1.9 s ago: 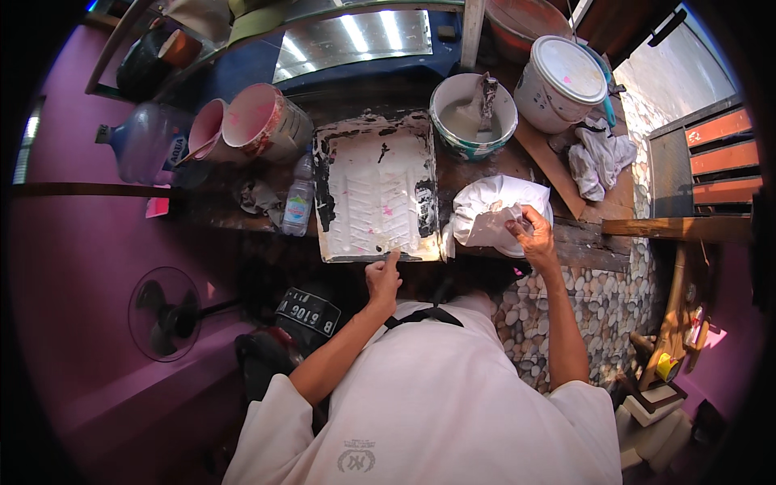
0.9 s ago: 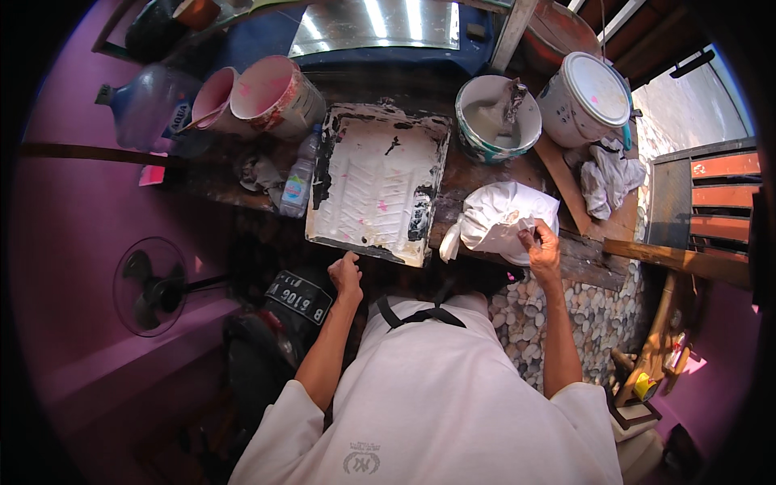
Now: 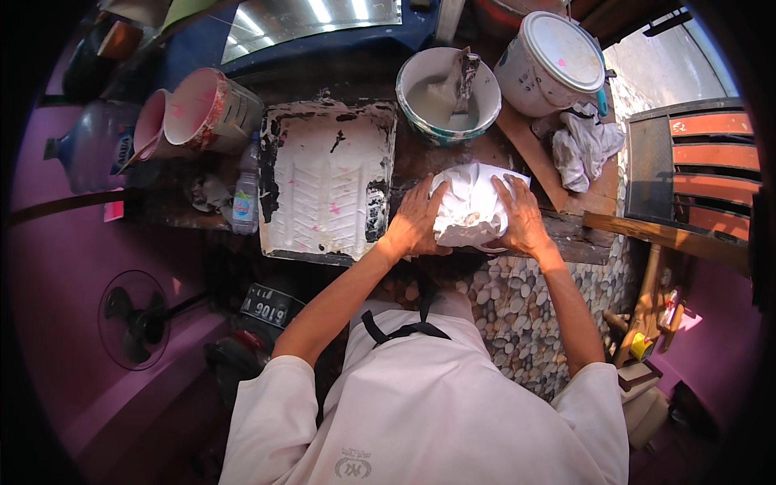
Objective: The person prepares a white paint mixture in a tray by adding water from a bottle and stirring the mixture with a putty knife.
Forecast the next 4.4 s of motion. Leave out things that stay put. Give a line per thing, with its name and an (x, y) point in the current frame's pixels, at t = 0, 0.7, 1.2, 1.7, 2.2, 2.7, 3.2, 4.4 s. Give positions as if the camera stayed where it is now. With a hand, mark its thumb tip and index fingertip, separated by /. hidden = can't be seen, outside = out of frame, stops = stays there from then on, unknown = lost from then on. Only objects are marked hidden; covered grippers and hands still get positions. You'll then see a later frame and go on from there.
white plastic bag of paint: (472, 205) (466, 189) (465, 203) (409, 224) (360, 238) (371, 230) (357, 219) (357, 206)
left hand: (443, 244)/(445, 181) (453, 196)/(444, 172) (440, 228)/(445, 200) (388, 230)/(409, 234) (340, 223)/(362, 235) (340, 195)/(385, 215) (338, 206)/(377, 213) (350, 185)/(381, 192)
right hand: (492, 241)/(497, 179) (488, 204)/(497, 158) (492, 222)/(492, 194) (426, 207)/(424, 215) (374, 188)/(371, 210) (390, 207)/(398, 203) (381, 155)/(376, 169) (356, 163)/(368, 173)

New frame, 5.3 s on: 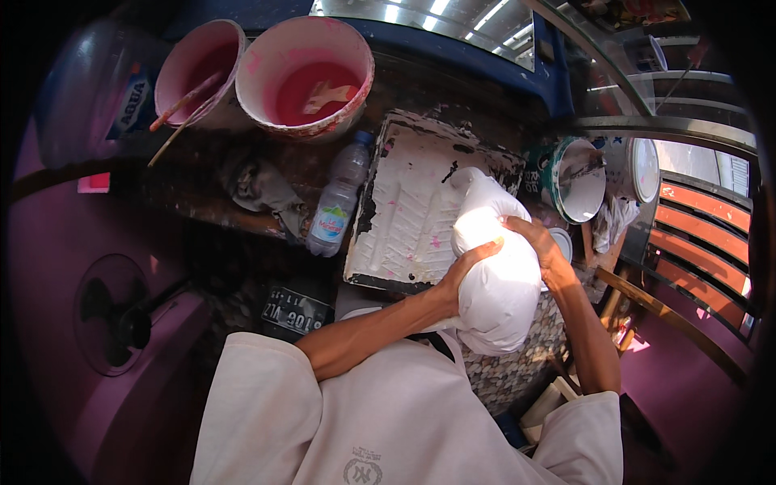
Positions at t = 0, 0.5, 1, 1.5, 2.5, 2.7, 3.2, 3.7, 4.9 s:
white plastic bag of paint: (496, 264) (490, 254) (481, 251) (476, 246) (496, 245) (506, 249) (528, 260) (542, 270) (520, 268)
left hand: (498, 244)/(514, 248) (484, 232)/(507, 238) (471, 227)/(501, 236) (463, 219)/(495, 227) (503, 225)/(519, 230) (516, 227)/(529, 233) (537, 240)/(548, 250) (552, 249)/(562, 261) (536, 252)/(548, 263)
right hand: (507, 222)/(495, 224) (492, 207)/(484, 213) (473, 202)/(471, 213) (466, 196)/(471, 212) (489, 197)/(484, 199) (504, 200)/(502, 207) (528, 230)/(524, 221) (538, 244)/(536, 232) (508, 219)/(501, 226)

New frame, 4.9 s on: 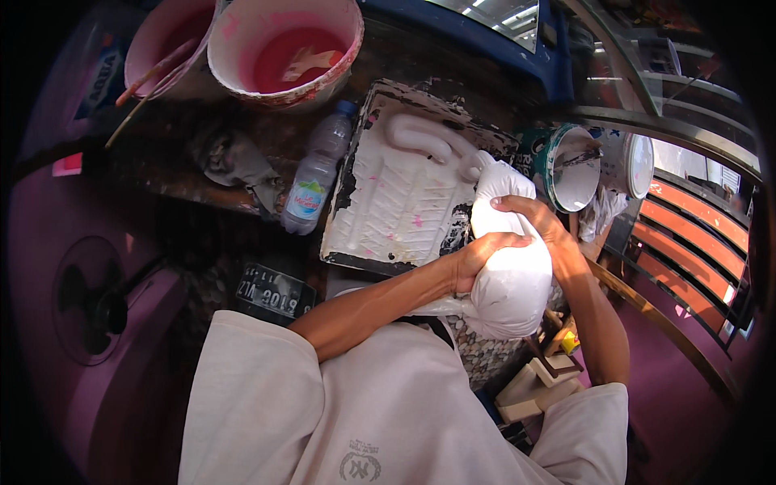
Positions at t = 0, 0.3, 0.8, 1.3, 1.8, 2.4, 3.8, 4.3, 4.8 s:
white plastic bag of paint: (508, 255) (496, 252) (469, 245) (444, 234) (441, 228) (463, 214) (506, 217) (509, 227) (511, 227)
left hand: (527, 240)/(537, 252) (514, 236)/(526, 246) (477, 222)/(499, 232) (445, 208)/(468, 212) (445, 202)/(467, 216) (458, 186)/(485, 194) (515, 212)/(526, 220) (521, 241)/(528, 246) (523, 242)/(530, 246)
right hand: (498, 202)/(490, 208) (488, 197)/(480, 204) (452, 185)/(445, 194) (418, 172)/(418, 176) (417, 145)/(414, 157) (438, 138)/(447, 148) (490, 150)/(489, 148) (498, 172)/(499, 169) (511, 174)/(508, 169)

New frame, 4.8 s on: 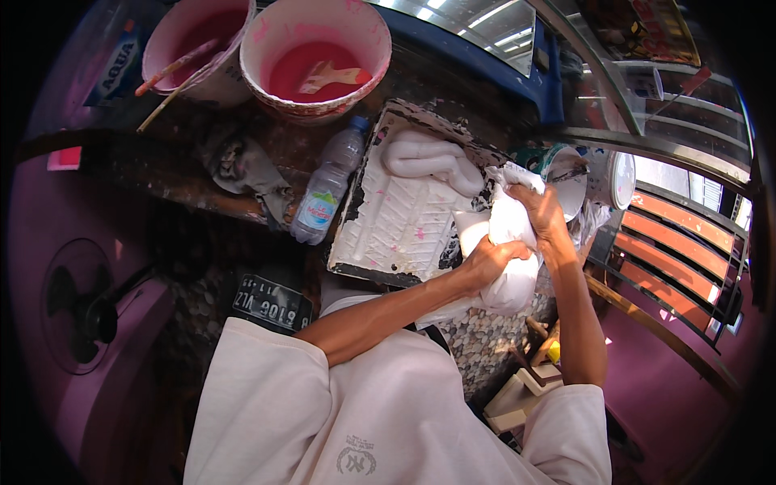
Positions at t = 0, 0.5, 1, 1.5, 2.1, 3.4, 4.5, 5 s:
white plastic bag of paint: (510, 236) (509, 234) (509, 234) (508, 235) (510, 250) (559, 261) (544, 257) (544, 257)
left hand: (522, 250)/(527, 253) (517, 245)/(524, 251) (519, 251)/(523, 257) (514, 251)/(519, 255) (502, 283)/(503, 270) (537, 279)/(545, 257) (444, 279)/(439, 264) (291, 292)/(289, 297)
right hand: (510, 189)/(507, 185) (506, 184)/(503, 179) (512, 190)/(507, 185) (513, 189)/(514, 186) (540, 240)/(548, 222) (552, 281)/(551, 275) (523, 295)/(519, 298) (491, 301)/(490, 310)

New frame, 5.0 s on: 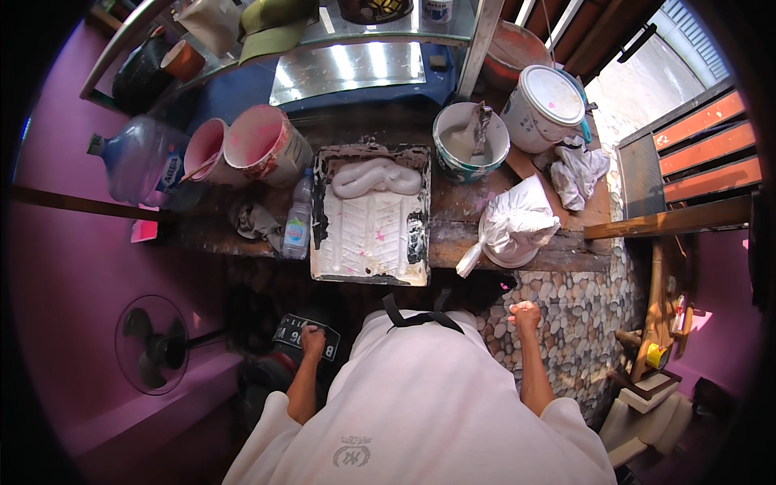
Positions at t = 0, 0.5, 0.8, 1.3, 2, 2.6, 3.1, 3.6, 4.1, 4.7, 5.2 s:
small clear water bottle with blue cap: (298, 217) (298, 217) (298, 217) (298, 217) (298, 217) (301, 223) (268, 211) (329, 184) (488, 275) (587, 399) (585, 430)
left hand: (316, 324)/(318, 330) (311, 316)/(306, 313) (315, 343)/(310, 339) (325, 289)/(327, 288) (324, 254)/(312, 261) (308, 235)/(298, 234) (284, 238)/(283, 217) (348, 226)/(339, 192) (450, 305)/(449, 243) (359, 308)/(352, 316) (345, 330)/(339, 321)
right hand: (514, 300)/(515, 310) (506, 148)/(510, 156) (480, 128)/(495, 123) (444, 198)/(455, 198) (435, 232)/(434, 237) (432, 243)/(435, 247) (428, 245)/(431, 245) (375, 222)/(395, 196) (481, 269)/(502, 252) (594, 394)/(599, 390) (594, 424)/(597, 423)

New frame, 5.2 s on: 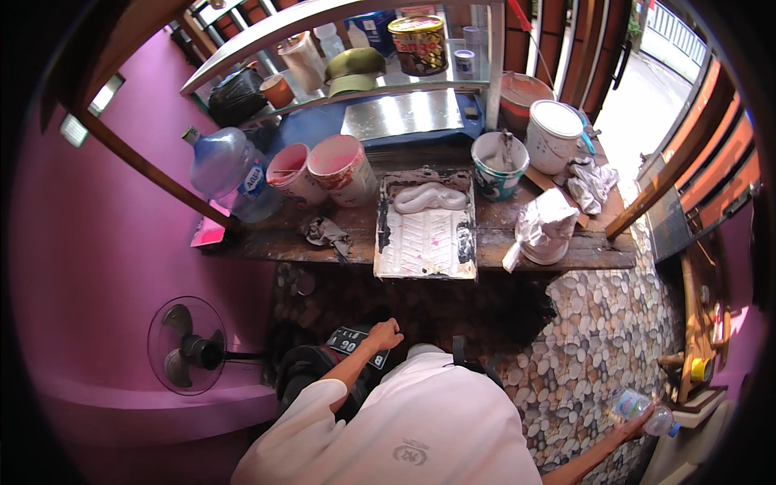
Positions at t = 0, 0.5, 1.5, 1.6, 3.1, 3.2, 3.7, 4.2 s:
small clear water bottle with blue cap: (645, 413) (652, 453) outside outside outside outside outside (620, 397)
left hand: (399, 336)/(394, 329) (421, 320)/(419, 313) (510, 317)/(511, 309) (509, 317)/(511, 309) (505, 328)/(508, 319) (508, 329)/(510, 320) (542, 344)/(536, 341) (595, 392)/(611, 377)
right hand: (653, 403)/(656, 407) (656, 447)/(660, 446) outside outside outside outside (631, 478)/(636, 480) (600, 389)/(614, 383)

